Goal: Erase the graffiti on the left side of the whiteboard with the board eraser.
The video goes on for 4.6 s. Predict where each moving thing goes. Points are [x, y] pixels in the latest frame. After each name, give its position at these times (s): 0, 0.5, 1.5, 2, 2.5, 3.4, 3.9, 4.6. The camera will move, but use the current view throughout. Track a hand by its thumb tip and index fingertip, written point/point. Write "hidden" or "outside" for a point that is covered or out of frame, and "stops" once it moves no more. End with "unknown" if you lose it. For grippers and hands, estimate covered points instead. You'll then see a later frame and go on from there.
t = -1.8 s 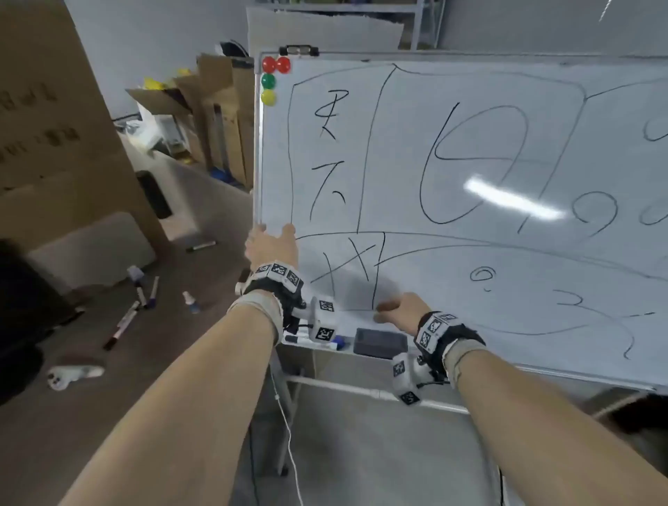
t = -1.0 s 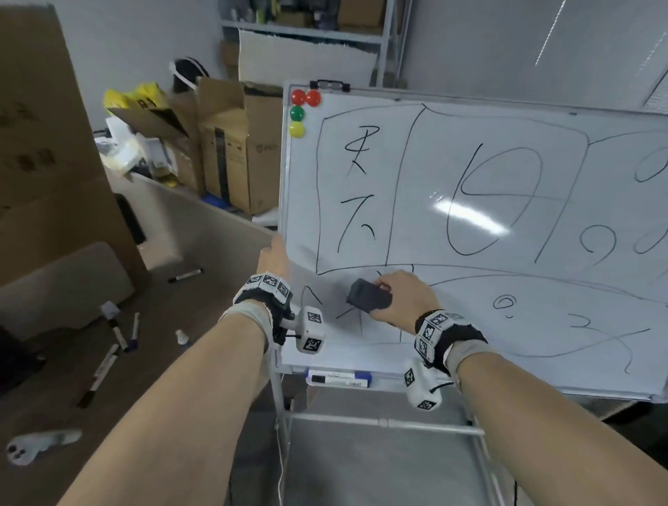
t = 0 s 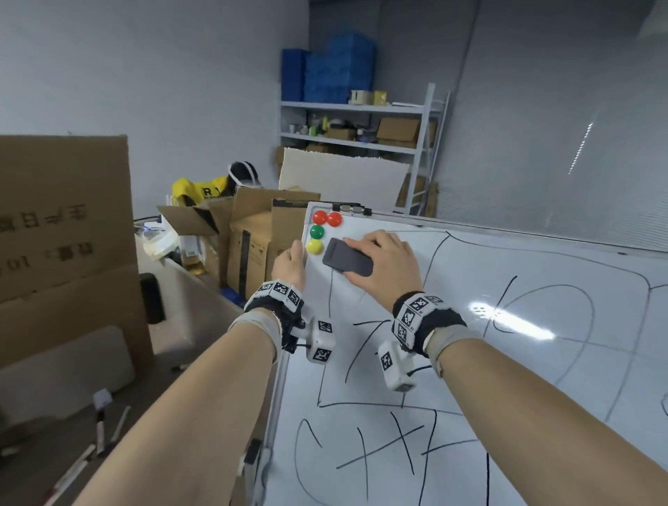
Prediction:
dark gray board eraser: [349, 258] [373, 252] [345, 250] [329, 318] [307, 393] [301, 443] outside [335, 501]
left hand: [297, 245]/[303, 267] [288, 264]/[300, 282] [278, 254]/[298, 284] [275, 305]/[295, 335] [275, 373]/[272, 404] [266, 396]/[276, 424] [273, 405]/[275, 437] [269, 403]/[272, 436]
right hand: [348, 271]/[351, 240] [369, 268]/[384, 235] [347, 266]/[354, 234] [332, 334]/[334, 303] [306, 416]/[318, 382] [304, 469]/[315, 433] outside/[330, 502] outside/[342, 488]

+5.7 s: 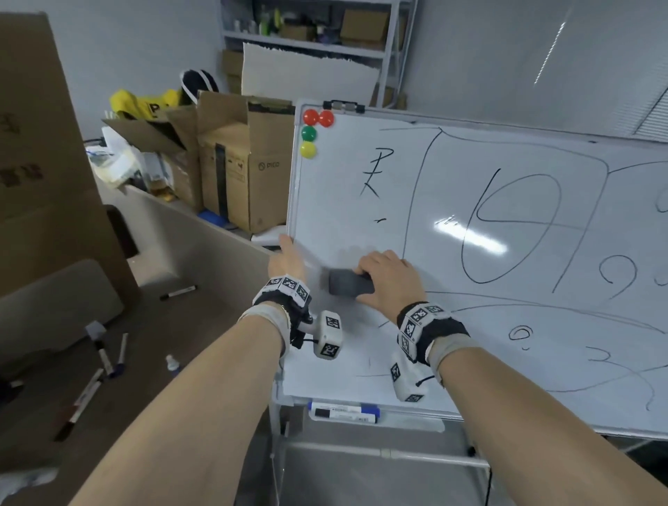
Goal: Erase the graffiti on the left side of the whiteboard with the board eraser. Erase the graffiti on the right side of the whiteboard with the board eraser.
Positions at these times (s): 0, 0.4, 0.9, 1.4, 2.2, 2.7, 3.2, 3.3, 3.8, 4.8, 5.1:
dark gray board eraser: [352, 283] [398, 176] [374, 164] [378, 203] [442, 136] [384, 212] [402, 241] [442, 221] [390, 308] [373, 383] [415, 307]
left hand: [284, 236]/[287, 254] [295, 166]/[289, 186] [293, 132]/[292, 155] [294, 127]/[299, 152] [301, 124]/[302, 149] [285, 180]/[289, 195] [289, 227]/[298, 239] [287, 231]/[298, 241] [294, 282]/[283, 288] [310, 317]/[280, 312] [315, 314]/[277, 310]
right hand: [357, 298]/[360, 275] [397, 194]/[412, 170] [375, 181]/[382, 158] [377, 217]/[384, 195] [433, 154]/[457, 139] [378, 231]/[396, 212] [397, 258]/[415, 241] [433, 238]/[457, 226] [398, 325]/[403, 303] [384, 404]/[382, 377] [418, 324]/[430, 301]

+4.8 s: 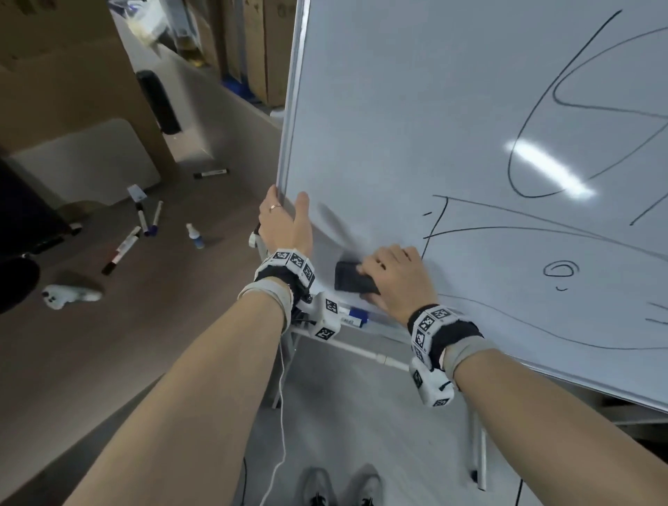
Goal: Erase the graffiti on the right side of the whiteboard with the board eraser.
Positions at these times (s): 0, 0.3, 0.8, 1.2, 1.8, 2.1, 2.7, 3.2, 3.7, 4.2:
dark gray board eraser: [357, 278] [420, 202] [419, 237] [407, 294] [446, 269] [468, 261] [477, 316] [570, 219] [599, 163] [607, 178]
left hand: [300, 195]/[273, 187] [307, 194]/[270, 185] [312, 191]/[272, 183] [303, 196]/[266, 186] [349, 216]/[306, 226] [361, 230]/[318, 244] [414, 231]/[353, 245] [448, 226]/[378, 241] [452, 220]/[377, 230] [455, 222]/[390, 230]
right hand: [365, 300]/[368, 274] [420, 224]/[441, 198] [421, 257]/[435, 230] [413, 315]/[419, 286] [449, 289]/[461, 263] [471, 283]/[485, 256] [488, 342]/[489, 314] [569, 237]/[593, 213] [590, 186]/[619, 157] [598, 201]/[625, 175]

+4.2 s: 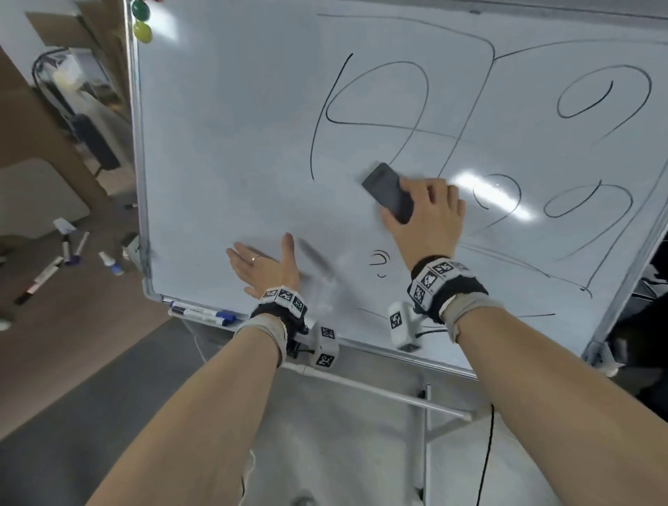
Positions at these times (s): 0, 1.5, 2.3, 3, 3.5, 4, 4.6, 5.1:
dark gray board eraser: [388, 192] [394, 343] [404, 249] [439, 254] [429, 355] [500, 259] [542, 254] [565, 268]
left hand: [288, 236]/[237, 247] [324, 266]/[274, 272] [296, 291]/[271, 291] [324, 297]/[288, 298] [350, 297]/[311, 304] [378, 291]/[331, 301] [402, 283]/[356, 299] [424, 286]/[376, 298]
right hand: [386, 211]/[402, 189] [404, 362]/[403, 337] [409, 269]/[419, 244] [440, 274]/[459, 251] [439, 379]/[439, 350] [501, 276]/[518, 254] [542, 272]/[566, 250] [567, 289]/[589, 268]

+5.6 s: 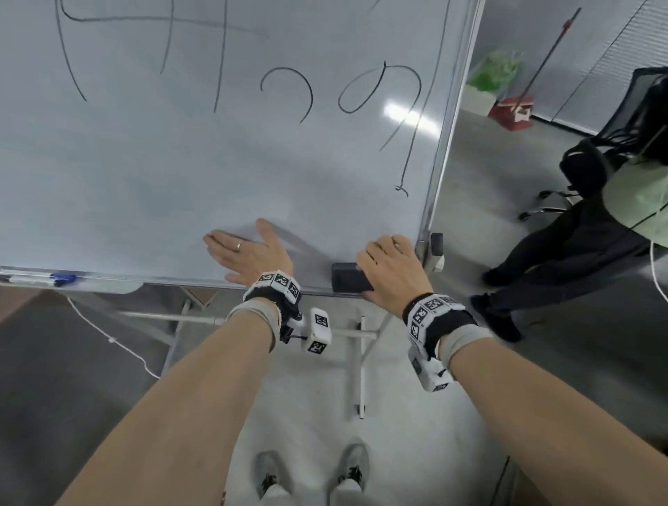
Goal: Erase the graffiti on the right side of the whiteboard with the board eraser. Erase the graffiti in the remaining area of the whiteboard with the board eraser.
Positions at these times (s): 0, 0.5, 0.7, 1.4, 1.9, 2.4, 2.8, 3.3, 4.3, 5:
dark gray board eraser: [353, 279] [382, 195] [375, 211] [381, 187] [433, 128] [387, 120] [397, 83] [191, 130] outside outside
left hand: [258, 221]/[215, 236] [257, 185]/[212, 202] [259, 188]/[214, 204] [245, 182]/[198, 206] [231, 167]/[194, 200] [214, 147]/[174, 173] [187, 135]/[151, 159] [115, 169]/[77, 190] [167, 80]/[148, 117] [152, 73]/[137, 122]
right hand: [364, 295]/[369, 268] [387, 215]/[401, 189] [377, 233]/[393, 207] [376, 209]/[400, 184] [407, 145]/[452, 130] [369, 137]/[409, 121] [370, 95]/[415, 88] [198, 158]/[208, 121] outside outside

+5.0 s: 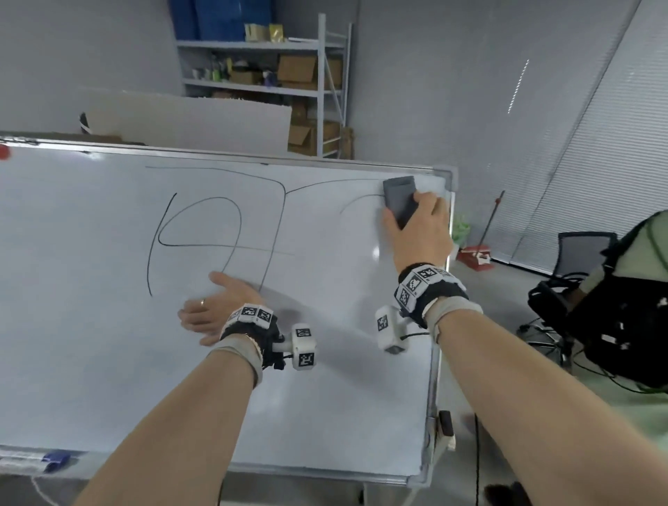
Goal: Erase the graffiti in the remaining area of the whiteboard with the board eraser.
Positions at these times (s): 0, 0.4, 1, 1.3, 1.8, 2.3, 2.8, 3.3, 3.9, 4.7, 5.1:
dark gray board eraser: [401, 200] [389, 182] [322, 191] [352, 190] [279, 207] [232, 276] [249, 221] [220, 256] [245, 242] [136, 228] [147, 226]
left hand: [210, 275]/[187, 307] [192, 276]/[173, 307] [180, 284]/[163, 314] [176, 285]/[157, 314] [155, 288]/[135, 319] [162, 299]/[139, 321] [135, 299]/[128, 324] [100, 303]/[90, 327] [90, 295]/[78, 317] [49, 285]/[30, 304] [78, 278]/[44, 300]
right hand: [386, 210]/[415, 203] [379, 194]/[404, 184] [318, 208]/[336, 189] [342, 204]/[365, 190] [277, 225]/[290, 202] [235, 294]/[236, 265] [248, 240]/[260, 217] [226, 272]/[231, 246] [239, 261]/[259, 240] [134, 244]/[148, 218] [144, 243]/[158, 219]

